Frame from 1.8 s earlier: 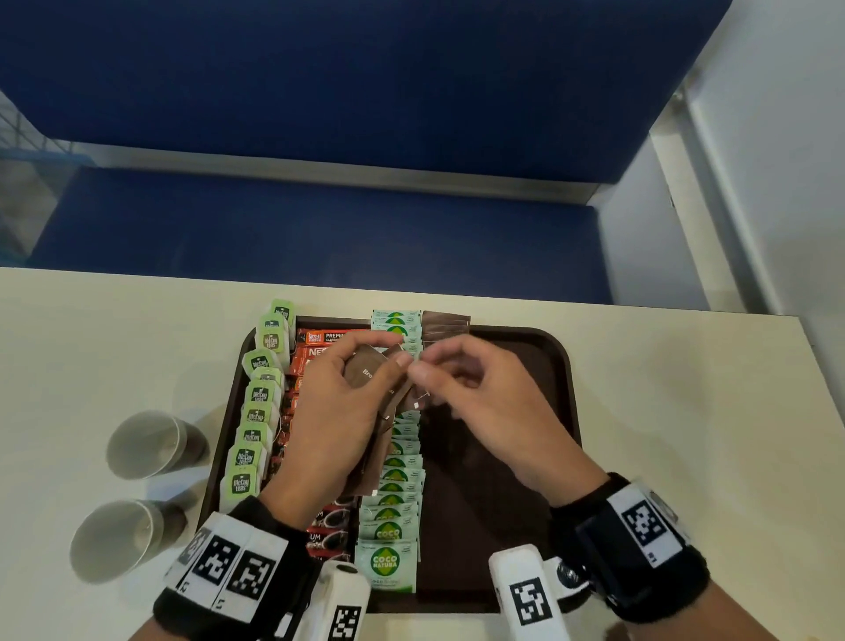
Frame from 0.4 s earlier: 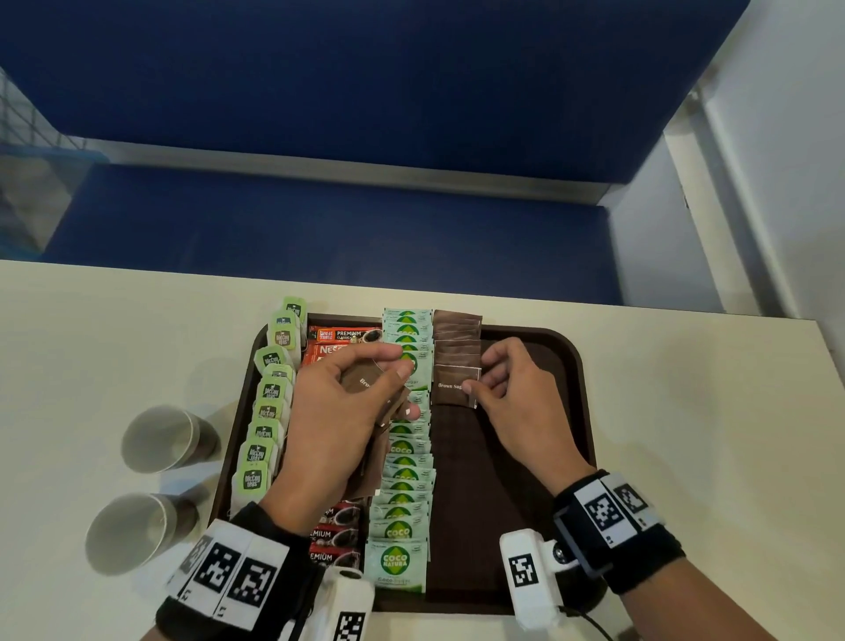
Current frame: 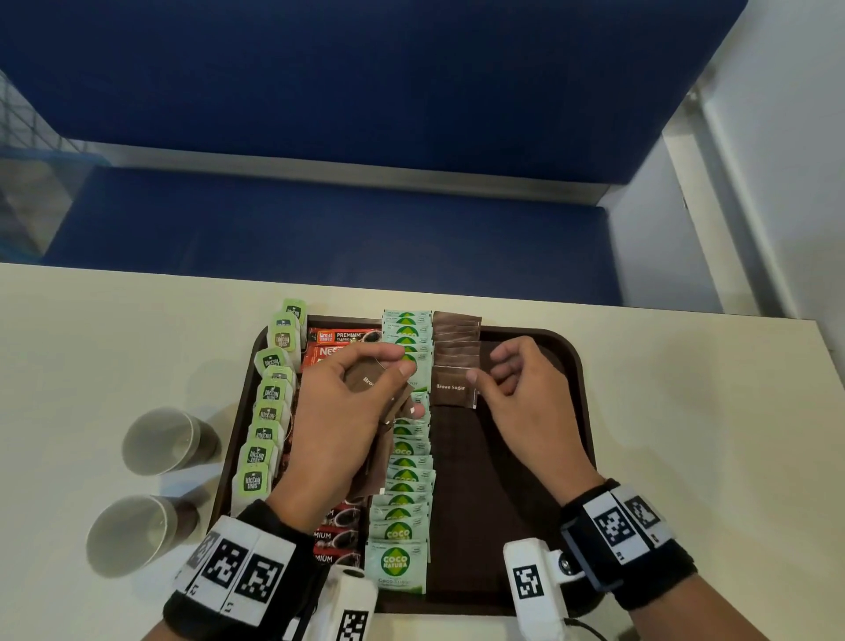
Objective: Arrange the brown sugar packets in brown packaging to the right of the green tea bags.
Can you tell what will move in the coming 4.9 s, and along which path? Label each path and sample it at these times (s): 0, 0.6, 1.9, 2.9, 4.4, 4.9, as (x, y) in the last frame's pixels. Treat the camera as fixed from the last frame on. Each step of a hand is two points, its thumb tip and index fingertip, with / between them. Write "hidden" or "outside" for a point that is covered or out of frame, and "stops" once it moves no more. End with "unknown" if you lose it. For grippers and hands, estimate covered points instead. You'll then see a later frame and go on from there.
brown sugar packet: hidden (451, 364) (455, 400) (455, 397) hidden hidden
left hand: (411, 364)/(403, 354) (411, 353)/(403, 342) (419, 382)/(415, 366) (422, 381)/(418, 367) (407, 375)/(411, 377) (407, 375)/(411, 378)
right hand: (468, 369)/(491, 360) (481, 366)/(473, 351) (473, 393)/(484, 398) (468, 398)/(493, 399) (472, 408)/(478, 406) (465, 400)/(478, 387)

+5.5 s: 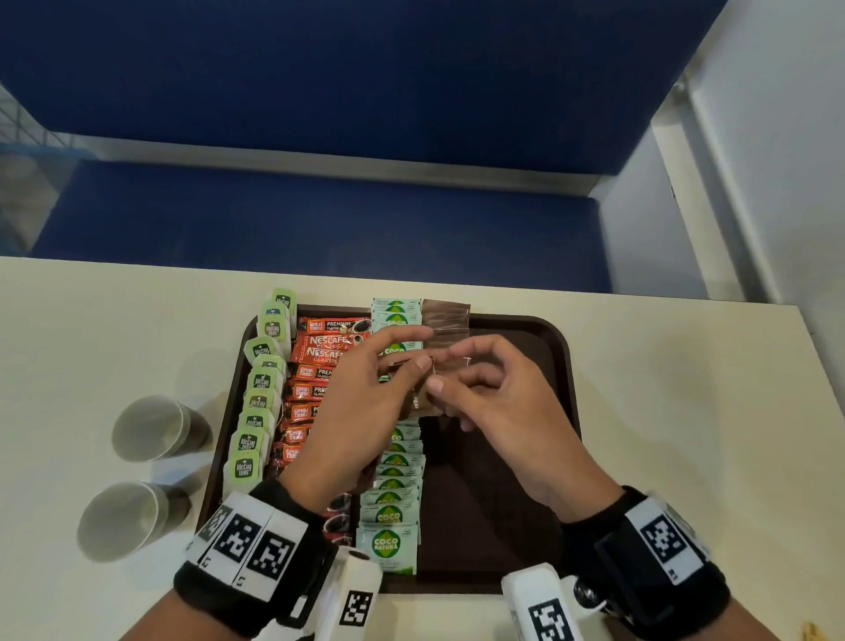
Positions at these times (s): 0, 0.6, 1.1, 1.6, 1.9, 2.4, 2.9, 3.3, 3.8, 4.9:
brown sugar packet: (426, 389) (447, 372) (445, 402) (448, 400) (447, 400) hidden hidden hidden (449, 412) hidden
brown sugar packet: hidden hidden hidden hidden hidden (408, 430) (421, 396) (447, 378) (449, 364) (445, 411)
left hand: (423, 355)/(434, 332) (434, 371)/(435, 373) (408, 361)/(407, 364) (402, 355)/(402, 364) (398, 348)/(400, 362) (406, 304)/(422, 330) (406, 304)/(428, 339) (429, 387)/(432, 380) (453, 381)/(440, 354) (409, 383)/(404, 370)
right hand: (431, 377)/(450, 354) (460, 377)/(461, 363) (451, 396)/(451, 381) (442, 418)/(458, 371) (442, 410)/(471, 367) (414, 424)/(416, 403) (448, 401)/(447, 391) (469, 380)/(464, 374) (461, 371)/(464, 352) (456, 418)/(486, 391)

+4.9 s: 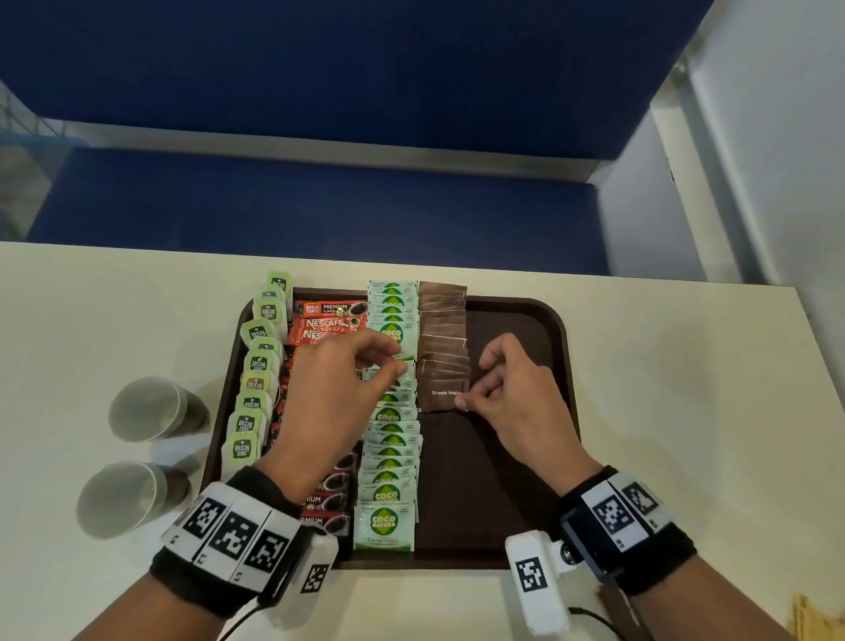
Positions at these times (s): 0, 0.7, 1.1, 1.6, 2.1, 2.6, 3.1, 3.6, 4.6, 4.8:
brown sugar packet: hidden hidden (672, 638) outside outside (702, 620) (750, 636) (675, 576) (436, 395) (422, 389)
stack of brown sugar packets: hidden hidden outside outside outside outside outside outside (455, 441) (438, 435)
brown sugar packet: hidden hidden outside outside outside outside outside outside (507, 404) (486, 417)
left hand: (406, 363)/(400, 350) (414, 365)/(416, 354) (526, 432)/(541, 422) outside/(657, 613) (635, 634)/(650, 589) (682, 581)/(681, 593) outside/(730, 632) (684, 587)/(667, 572) (466, 409)/(469, 404) (446, 404)/(450, 403)
right hand: (453, 399)/(483, 371) (495, 368)/(511, 361) (642, 439)/(645, 439) outside outside/(758, 639) outside outside outside (499, 409)/(504, 394) (503, 412)/(495, 412)

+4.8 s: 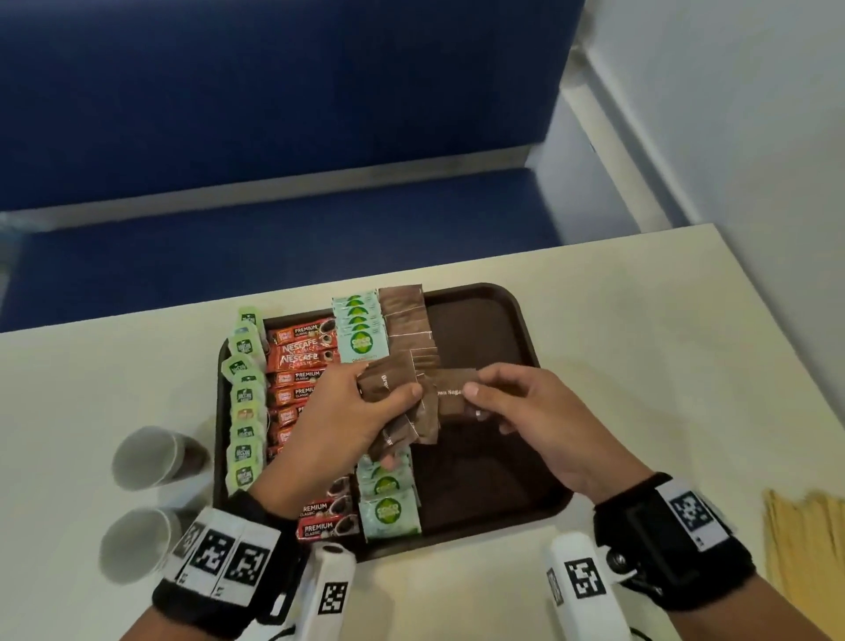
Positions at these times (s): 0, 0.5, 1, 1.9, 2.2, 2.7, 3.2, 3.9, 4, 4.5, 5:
brown sugar packet: (387, 378) (329, 366) (315, 373) (350, 363) (325, 369) (312, 377) (310, 378) (362, 371) (353, 374) (315, 379) (318, 378)
stack of brown sugar packets: (407, 412) (358, 395) (347, 400) (369, 401) (355, 394) (342, 403) (340, 403) (378, 409) (372, 412) (341, 405) (343, 404)
brown sugar packet: (456, 394) (434, 398) (425, 396) (419, 402) (417, 404) hidden hidden hidden hidden hidden hidden
brown sugar packet: hidden hidden hidden (408, 380) (431, 373) (418, 406) (418, 409) (423, 423) (423, 423) hidden hidden
brown sugar packet: hidden hidden hidden hidden hidden hidden hidden (407, 382) (415, 380) (426, 425) (422, 425)
left hand: (415, 389)/(419, 387) (363, 371)/(368, 375) (351, 375)/(356, 375) (386, 364)/(386, 352) (361, 370)/(365, 358) (349, 376)/(352, 365) (347, 376)/(349, 364) (399, 374)/(400, 366) (389, 377)/(389, 367) (352, 377)/(354, 367) (354, 379)/(357, 368)
right hand: (468, 384)/(462, 387) (449, 397)/(454, 395) (438, 392)/(448, 388) (415, 373)/(420, 364) (441, 367)/(439, 355) (424, 406)/(409, 400) (415, 400)/(409, 383) (418, 386)/(421, 375) (431, 379)/(433, 371) (442, 427)/(436, 423) (425, 417)/(424, 403)

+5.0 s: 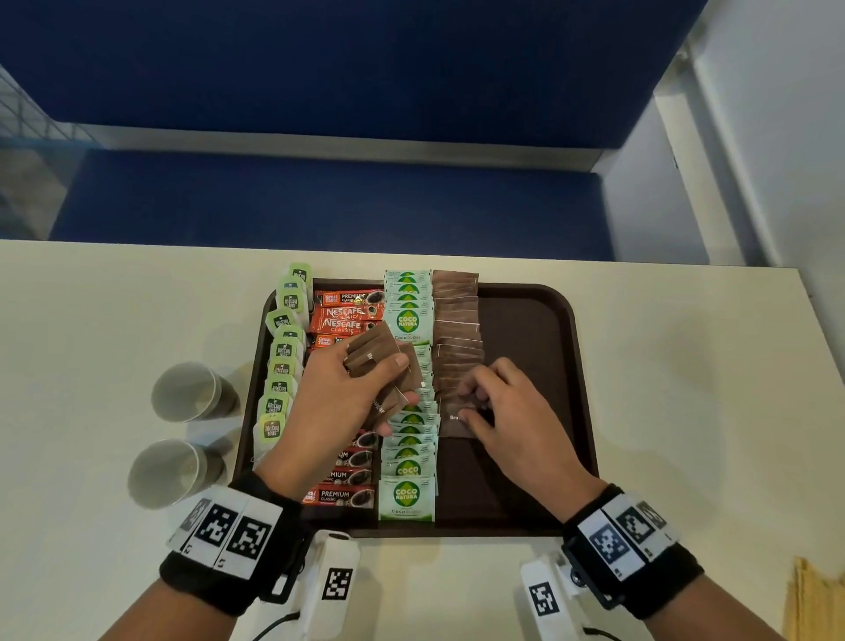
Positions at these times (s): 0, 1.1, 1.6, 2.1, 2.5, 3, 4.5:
brown sugar packet: (371, 350) (411, 354) (406, 364) (402, 364) (400, 362) (413, 373) hidden
stack of brown sugar packets: (393, 382) (418, 386) (414, 394) (411, 394) (408, 391) (416, 405) (403, 395)
brown sugar packet: hidden (472, 375) (466, 437) (463, 437) (465, 438) (465, 438) hidden
brown sugar packet: hidden hidden hidden hidden hidden (460, 390) (464, 449)
left hand: (402, 358)/(405, 347) (441, 368)/(434, 351) (437, 383)/(429, 365) (435, 381)/(426, 365) (429, 372)/(427, 362) (447, 384)/(440, 368) (423, 365)/(424, 362)
right hand: (460, 409)/(462, 396) (490, 373)/(488, 369) (479, 431)/(485, 420) (454, 447)/(463, 419) (469, 423)/(478, 405) (483, 379)/(478, 365) (467, 427)/(473, 410)

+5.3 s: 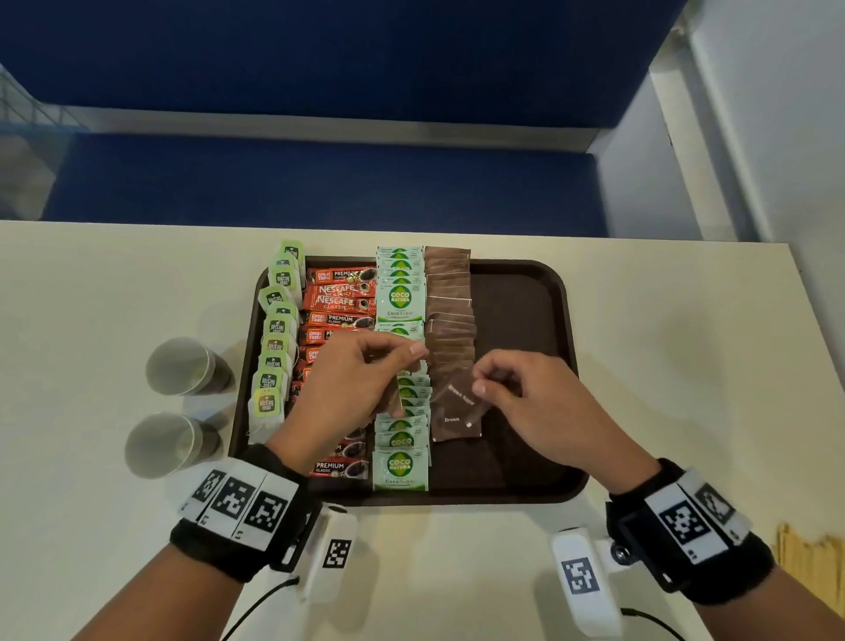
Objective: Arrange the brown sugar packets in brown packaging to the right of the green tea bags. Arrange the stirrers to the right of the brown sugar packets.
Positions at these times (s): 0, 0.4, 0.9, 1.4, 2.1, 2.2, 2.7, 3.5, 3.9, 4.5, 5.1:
brown sugar packet: (461, 395) (454, 432) (455, 436) (455, 436) hidden hidden hidden hidden hidden hidden hidden
brown sugar packet: hidden hidden hidden (436, 373) (460, 434) (458, 444) (455, 445) (455, 451) (463, 443) (463, 443) hidden
bunch of wooden stirrers: (811, 568) (811, 568) (811, 568) (811, 568) (811, 568) (811, 568) (811, 568) (811, 568) (811, 568) (811, 568) (795, 583)
left hand: (418, 346)/(422, 362) (414, 340)/(414, 355) (405, 364)/(420, 344) (431, 339)/(434, 308) (425, 380)/(421, 373) (421, 379)/(417, 370) (418, 384)/(416, 373) (419, 376)/(419, 366) (443, 340)/(452, 337) (795, 548)/(790, 511) outside/(813, 536)
right hand: (475, 382)/(475, 393) (457, 415)/(459, 417) (455, 391)/(461, 391) (459, 361)/(463, 342) (467, 425)/(465, 427) (465, 437)/(460, 441) (455, 434)/(454, 429) (456, 427)/(458, 413) (510, 437)/(506, 427) (768, 597)/(816, 577) (828, 601)/outside

